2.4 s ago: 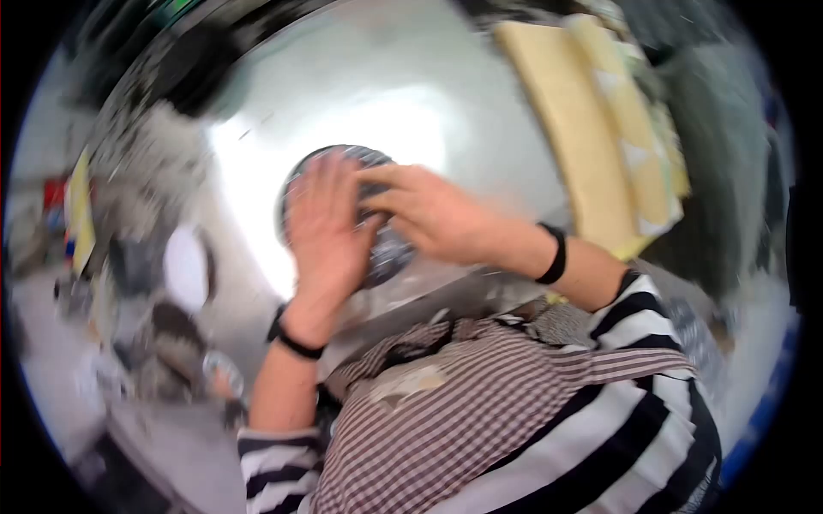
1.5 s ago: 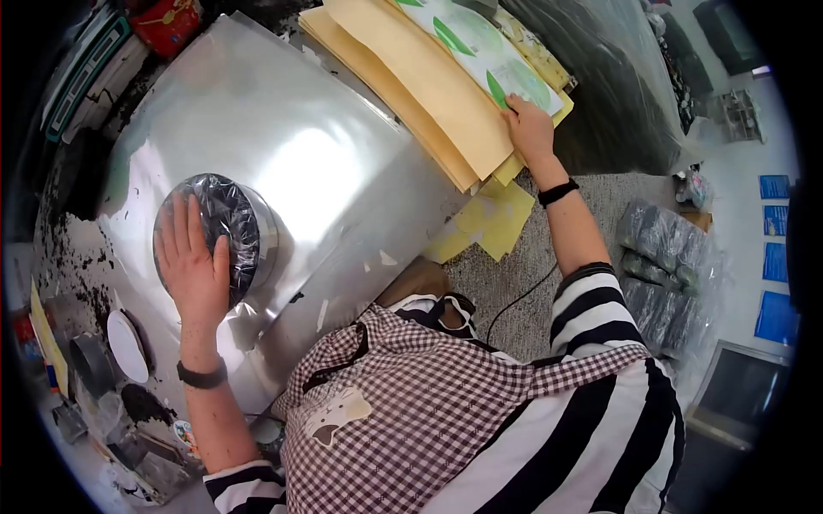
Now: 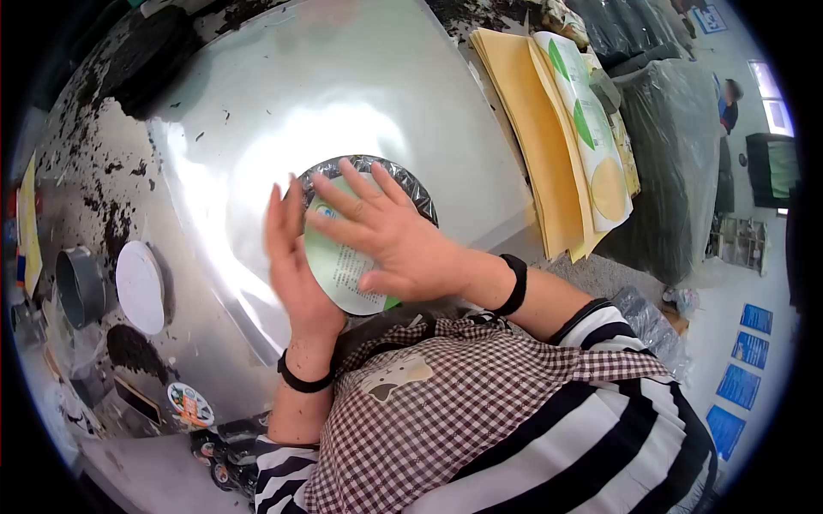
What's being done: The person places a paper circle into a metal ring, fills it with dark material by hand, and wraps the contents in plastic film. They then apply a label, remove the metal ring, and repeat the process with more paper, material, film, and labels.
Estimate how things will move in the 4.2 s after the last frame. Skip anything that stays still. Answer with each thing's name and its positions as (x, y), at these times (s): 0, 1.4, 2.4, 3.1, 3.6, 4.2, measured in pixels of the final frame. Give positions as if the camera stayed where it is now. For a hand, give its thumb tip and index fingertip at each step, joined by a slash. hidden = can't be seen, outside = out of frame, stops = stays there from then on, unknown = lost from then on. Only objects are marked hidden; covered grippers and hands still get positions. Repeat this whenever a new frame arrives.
metal ring mold: (366, 229) (486, 181) (301, 180) stops
film-wrapped dark seaweed cake: (365, 231) (279, 454) hidden hidden hidden hidden
round green and white label: (350, 251) (286, 469) hidden hidden hidden hidden
clear plastic film sheet: hidden (333, 226) (336, 179) (326, 181) stops
white paper circle: (140, 287) (140, 287) (140, 287) (137, 280) (119, 289) hidden
dark seaweed disc: hidden hidden hidden hidden (117, 39) (287, 173)
left hand: (314, 233)/(279, 184) (284, 421)/(279, 409) (286, 332)/(292, 328) (158, 305)/(147, 294) (131, 316)/(126, 313) (235, 256)/(203, 237)
right hand: (345, 294)/(309, 213) (548, 182)/(541, 131) (427, 348)/(406, 342) (224, 34)/(206, 20) (145, 17)/(146, 17) (382, 182)/(334, 166)

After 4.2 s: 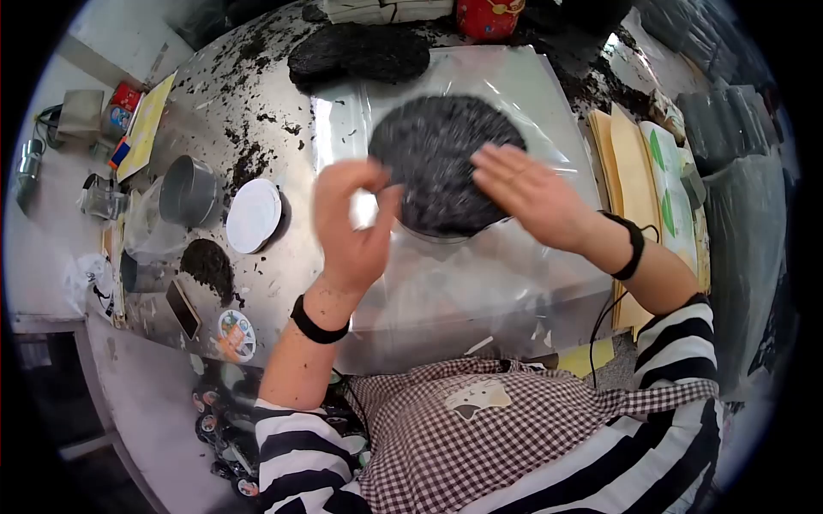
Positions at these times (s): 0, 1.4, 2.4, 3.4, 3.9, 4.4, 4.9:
dark seaweed disc: (447, 163) (455, 193) (455, 193) (455, 193) hidden hidden hidden
dark seaweed disc: hidden (353, 53) (312, 28) (586, 183) (605, 112) (461, 204) (441, 210)
dark seaweed disc: hidden (307, 63) (307, 63) (296, 39) (457, 197) hidden hidden
left hand: (393, 197)/(382, 169) (419, 167)/(421, 148) (404, 147)/(387, 126) (294, 81)/(292, 70) (421, 245)/(437, 230) (448, 231)/(438, 163) (448, 241)/(424, 194)
right hand: (510, 197)/(480, 172) (386, 83)/(358, 38) (345, 31)/(319, 11) (622, 232)/(625, 194) (612, 222)/(632, 176) (497, 237)/(470, 196) (457, 230)/(431, 184)

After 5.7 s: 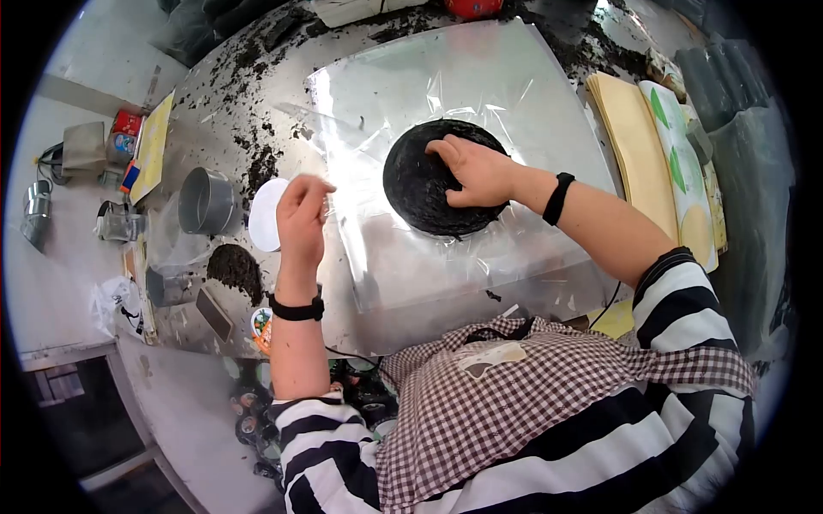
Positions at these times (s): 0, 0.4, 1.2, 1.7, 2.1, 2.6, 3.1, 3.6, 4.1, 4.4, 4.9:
clear plastic film sheet: (437, 180) (431, 175) (436, 184) (453, 202) (455, 189) (438, 176) (441, 184) (453, 181) stops
round green and white label: hidden hidden hidden hidden hidden hidden hidden hidden (691, 152) (689, 169) (751, 137)
left hand: (301, 179)/(323, 188) (385, 73)/(415, 78) (411, 276)/(365, 239) (478, 286)/(481, 291) (428, 261)/(349, 182) (451, 252)/(373, 159) (450, 187)/(419, 136) (481, 197)/(449, 121) (487, 189)/(477, 133) (485, 184)/(473, 133) (468, 172)/(453, 125)
right hand: (449, 193)/(432, 152) (448, 198)/(433, 150) (439, 192)/(435, 146) (436, 194)/(435, 150) (593, 207)/(574, 183) (476, 185)/(475, 112) (461, 188)/(442, 154) (462, 170)/(452, 146) (552, 183)/(538, 153) (666, 179)/(671, 175) (734, 167)/(736, 140)

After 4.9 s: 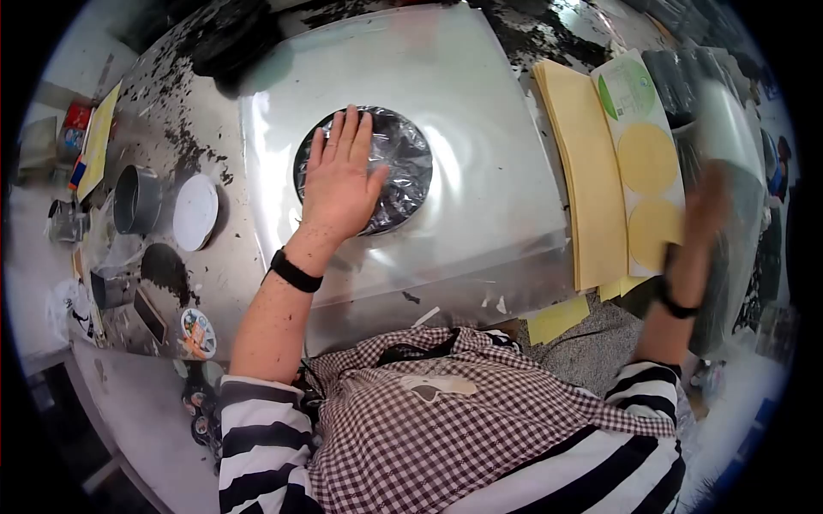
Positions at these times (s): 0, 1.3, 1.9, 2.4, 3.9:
metal ring mold: (363, 171) (340, 198) (516, 155) (347, 150) (347, 150)
clear plastic film sheet: (369, 170) (342, 200) (343, 202) hidden hidden
dark seaweed disc: (363, 170) (344, 200) (344, 200) hidden hidden
round green and white label: (723, 135) (309, 195) (349, 220) hidden hidden
clear plastic film sheet: (437, 154) (437, 154) (437, 154) (379, 176) (319, 170)
left hand: (380, 165)/(363, 114) (376, 205)/(366, 153) (380, 183)/(380, 136) (319, 286)/(315, 276) (227, 247)/(211, 224)
right hand: (700, 165)/(703, 136) (379, 163)/(363, 134) (567, 138)/(567, 106) (428, 236)/(418, 197) (526, 137)/(512, 111)

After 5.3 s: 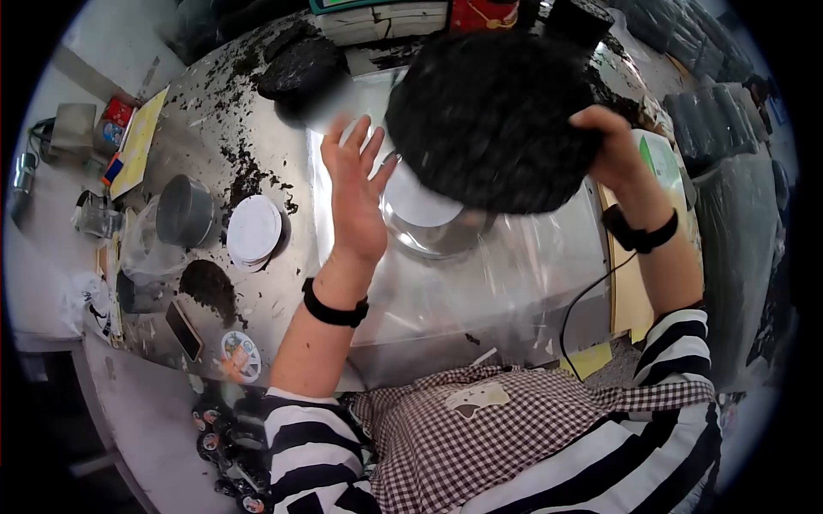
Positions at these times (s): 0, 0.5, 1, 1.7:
dark seaweed disc: (492, 122) (555, 157) (555, 218) (556, 141)
left hand: (335, 146)/(356, 114) (453, 213)/(437, 163) (458, 209)/(453, 155) (415, 250)/(421, 212)
right hand: (576, 115)/(548, 112) (586, 182)/(571, 163) (584, 241)/(567, 222) (567, 178)/(578, 158)

